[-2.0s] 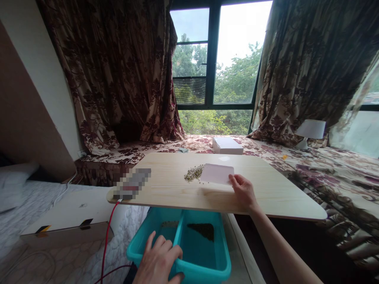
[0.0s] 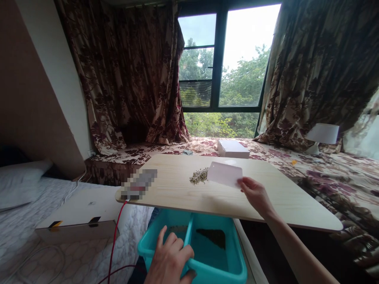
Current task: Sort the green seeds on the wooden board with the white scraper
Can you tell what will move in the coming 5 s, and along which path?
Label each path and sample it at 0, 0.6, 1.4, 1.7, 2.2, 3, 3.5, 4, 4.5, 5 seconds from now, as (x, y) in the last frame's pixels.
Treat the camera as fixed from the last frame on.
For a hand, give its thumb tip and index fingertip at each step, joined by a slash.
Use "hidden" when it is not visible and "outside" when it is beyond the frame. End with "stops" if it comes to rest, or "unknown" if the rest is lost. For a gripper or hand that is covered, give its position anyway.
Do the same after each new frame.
white plastic scraper: (225, 174) (218, 175) (218, 177) (218, 178) (217, 179) (215, 179) (214, 181) (211, 196) (221, 179) (223, 175)
teal two-compartment bin: (191, 242) (193, 244) (192, 244) (193, 245) (192, 245) (193, 243) (191, 241) (176, 235) (191, 241) (190, 241)
left hand: (189, 269)/(191, 261) (191, 273)/(191, 264) (191, 272)/(191, 263) (190, 274)/(190, 265) (191, 273)/(191, 264) (190, 269)/(192, 260) (188, 263)/(190, 257) (171, 258)/(176, 251) (182, 251)/(188, 259) (194, 270)/(188, 261)
right hand: (238, 179)/(235, 180) (230, 178)/(228, 181) (231, 181)/(227, 182) (231, 182)/(228, 183) (231, 183)/(228, 185) (227, 182)/(224, 184) (227, 185)/(224, 186) (226, 195)/(224, 199) (233, 185)/(229, 185) (234, 179)/(230, 181)

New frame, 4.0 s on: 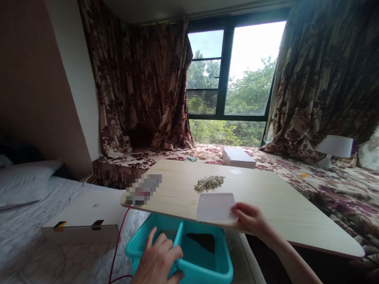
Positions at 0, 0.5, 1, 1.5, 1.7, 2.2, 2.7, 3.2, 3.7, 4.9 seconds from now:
white plastic scraper: (216, 207) (226, 189) (229, 185) (225, 184) (223, 185) (225, 187) (228, 190) (226, 189) stops
teal two-compartment bin: (179, 246) (194, 254) stops
left hand: (174, 271)/(179, 264) (185, 265)/(191, 274) outside/(191, 276) outside/(190, 277) outside/(190, 278) outside/(190, 278) outside/(191, 277) outside/(191, 278) stops
right hand: (232, 206)/(230, 210) (240, 197)/(235, 196) (240, 190)/(236, 191) (237, 189)/(233, 191) (236, 190)/(232, 191) (238, 193)/(234, 193) (242, 197)/(237, 196) (238, 195)/(234, 195) (236, 192)/(232, 192) (237, 192)/(233, 191)

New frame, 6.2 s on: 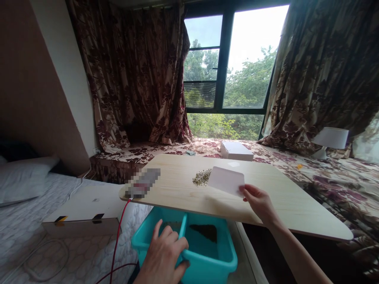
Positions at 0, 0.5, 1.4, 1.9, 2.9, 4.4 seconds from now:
white plastic scraper: (226, 181) (225, 179) (226, 178) (225, 181) (224, 180) (225, 189)
teal two-compartment bin: (184, 238) (196, 244) (195, 244) (195, 245) (193, 241) (184, 242)
left hand: (183, 258)/(186, 254) (192, 275)/(192, 265) (192, 274)/(193, 266) (192, 276)/(192, 264) (191, 270)/(189, 261) (175, 266)/(182, 259)

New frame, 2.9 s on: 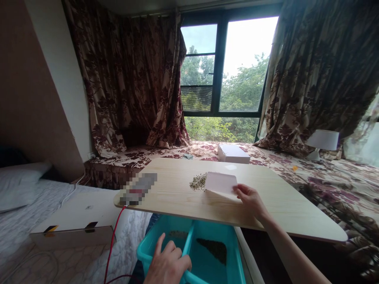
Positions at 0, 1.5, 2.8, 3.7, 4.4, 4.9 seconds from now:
white plastic scraper: (221, 184) (221, 192) (221, 193) (204, 187) (239, 206) (242, 202)
teal two-compartment bin: (190, 248) (181, 249) (183, 245) (184, 245) (181, 254) (186, 243)
left hand: (188, 279)/(186, 269) (171, 275)/(179, 267) (182, 280)/(182, 265) (177, 272)/(181, 263) (164, 283)/(171, 283) (190, 259)/(190, 256)
right hand: (233, 187)/(230, 188) (235, 196)/(232, 198) (235, 198)/(233, 200) (216, 190)/(214, 193) (258, 218)/(258, 214) (258, 212)/(259, 209)

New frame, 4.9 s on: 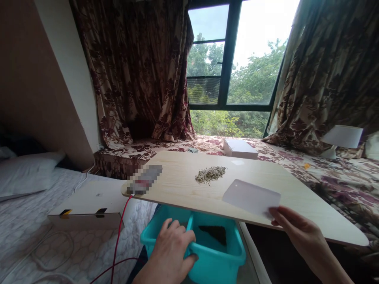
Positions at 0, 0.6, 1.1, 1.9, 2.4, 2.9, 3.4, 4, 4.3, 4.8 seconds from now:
white plastic scraper: (252, 198) (229, 182) (227, 180) (223, 176) (223, 176) (225, 177) (221, 177) (221, 179) (223, 180) (223, 201)
teal two-compartment bin: (192, 234) (203, 243) (203, 242) (199, 240) (192, 237) (189, 236) (187, 236) (185, 234) stops
left hand: (196, 250)/(196, 248) (203, 276)/(201, 259) (202, 277)/(200, 259) (200, 272)/(197, 256) (188, 259)/(190, 253) (186, 255)/(188, 252) (184, 256)/(186, 250) (182, 256)/(185, 250) stops
right hand: (270, 210)/(271, 207) (244, 187)/(240, 188) (241, 186)/(237, 186) (236, 181)/(233, 182) (236, 181)/(232, 181) (240, 182)/(236, 184) (235, 181)/(231, 182) (236, 183)/(233, 185) (238, 185)/(234, 187) (240, 201)/(237, 204)

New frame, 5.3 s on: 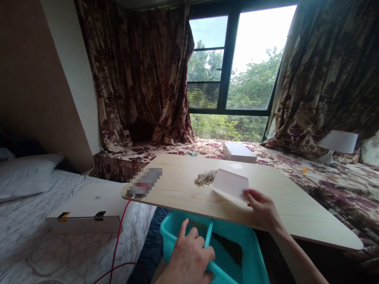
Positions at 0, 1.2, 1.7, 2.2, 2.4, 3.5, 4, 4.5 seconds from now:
white plastic scraper: (230, 185) (221, 184) (217, 184) (212, 183) (212, 186) (205, 199) (232, 181) (228, 182)
teal two-compartment bin: (211, 248) (209, 247) (210, 245) (209, 246) (209, 246) (206, 245) (184, 242) (184, 244)
left hand: (210, 280)/(209, 262) (212, 271)/(209, 259) (210, 273)/(208, 257) (209, 271)/(208, 259) (209, 272)/(209, 258) (209, 271)/(207, 255) (184, 267)/(186, 259) (183, 269)/(185, 263)
right hand: (244, 192)/(241, 191) (234, 190)/(231, 192) (230, 190)/(226, 191) (225, 187)/(221, 189) (225, 189)/(221, 191) (219, 205)/(218, 209) (245, 189)/(241, 189) (240, 188)/(236, 187)

